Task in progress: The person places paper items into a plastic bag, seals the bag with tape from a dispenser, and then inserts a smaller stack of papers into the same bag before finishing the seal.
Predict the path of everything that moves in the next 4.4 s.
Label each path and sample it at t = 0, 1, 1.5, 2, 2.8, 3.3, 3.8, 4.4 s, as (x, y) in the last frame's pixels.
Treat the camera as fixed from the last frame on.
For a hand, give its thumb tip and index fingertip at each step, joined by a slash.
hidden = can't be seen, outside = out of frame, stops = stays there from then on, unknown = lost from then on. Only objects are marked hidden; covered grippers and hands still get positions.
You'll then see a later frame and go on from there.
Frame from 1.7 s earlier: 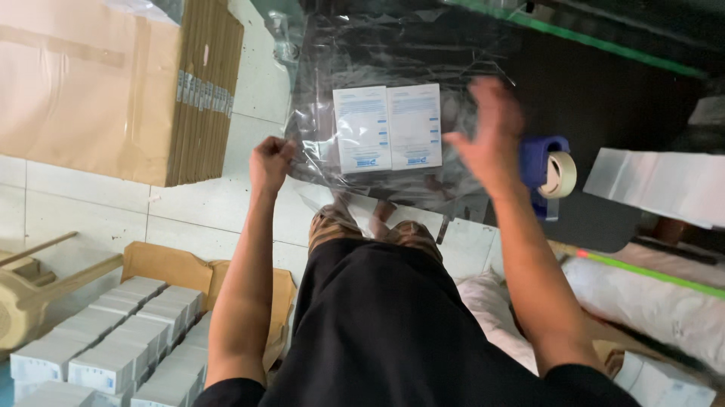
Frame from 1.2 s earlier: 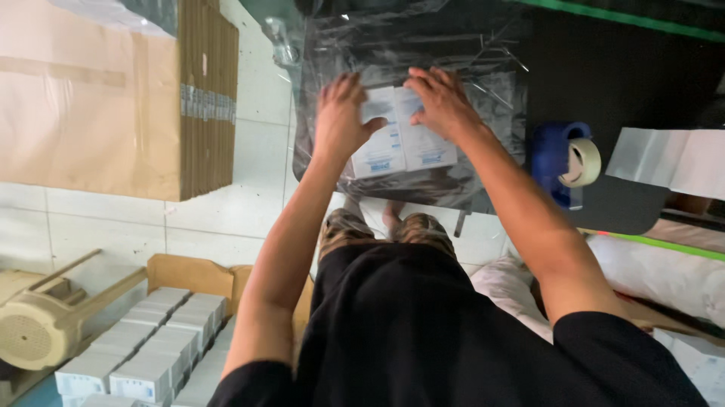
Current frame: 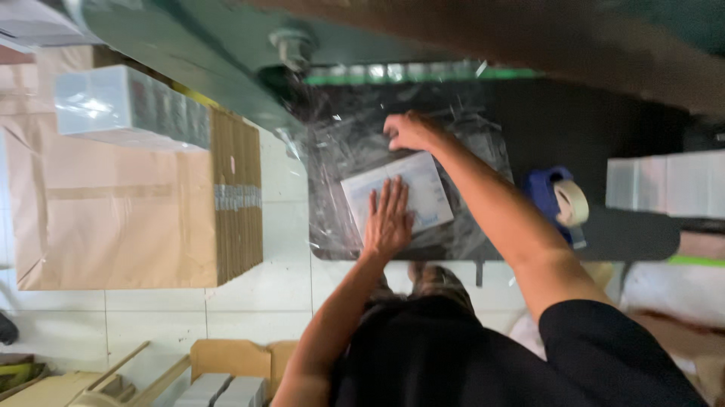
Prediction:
clear plastic wrapping bag: (399, 194) (398, 193) (405, 202) (399, 192) (400, 198) (404, 204) (409, 201) (417, 193)
left hand: (411, 214)/(405, 185) (409, 214)/(402, 184) (402, 208)/(403, 185) (319, 167)/(307, 156) (383, 215)/(366, 193) (397, 213)/(382, 191) (419, 224)/(412, 199) (426, 231)/(416, 202)
right hand: (392, 147)/(384, 130) (426, 177)/(422, 173) (416, 188)/(418, 187) (417, 186)/(419, 188) (417, 185)/(421, 186) (419, 187)/(422, 189) (476, 215)/(472, 210) (582, 226)/(580, 222)

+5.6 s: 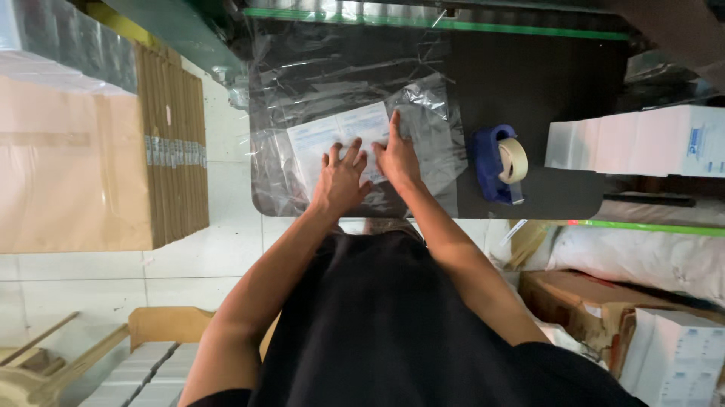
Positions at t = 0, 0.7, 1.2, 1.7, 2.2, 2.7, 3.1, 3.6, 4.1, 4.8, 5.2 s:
stack of white papers with blue print: (342, 149) (340, 149) (345, 148) (346, 150) (344, 151) (336, 149) (335, 148) (354, 156) (349, 163) (347, 175) (346, 178)
clear plastic wrapping bag: (357, 147) (357, 148) (362, 148) (363, 151) (353, 153) (343, 151) (340, 149) (360, 156) (345, 156) (347, 172) (344, 182)
left hand: (369, 187)/(364, 156) (357, 187)/(355, 156) (327, 180)/(322, 159) (326, 175)/(322, 162) (320, 180)/(321, 164) (305, 173)/(307, 157) (300, 177)/(310, 164) (334, 142)/(327, 126) (312, 164)/(316, 154) (313, 87)/(301, 77) (349, 93)/(341, 107)
right hand: (369, 147)/(392, 113) (518, 190)/(524, 187) (526, 211)/(525, 204) (507, 210)/(507, 212) (405, 223)/(399, 223) (315, 166)/(334, 134) (324, 167)/(342, 136) (354, 205)/(378, 195) (367, 173)/(382, 165) (321, 132)/(338, 122) (341, 126)/(351, 111)

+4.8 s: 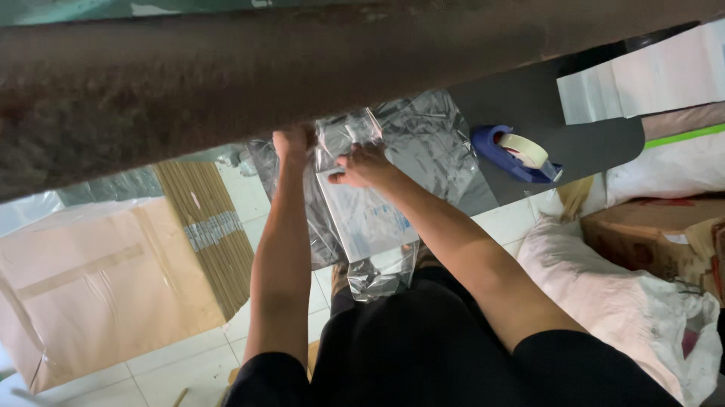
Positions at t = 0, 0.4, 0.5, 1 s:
left hand: (307, 142)/(293, 138) (340, 140)/(338, 153) (340, 138)/(335, 148) (346, 151)/(338, 158)
right hand: (328, 180)/(341, 162) (344, 164)/(349, 146) (358, 151)/(363, 138) (353, 168)/(356, 156)

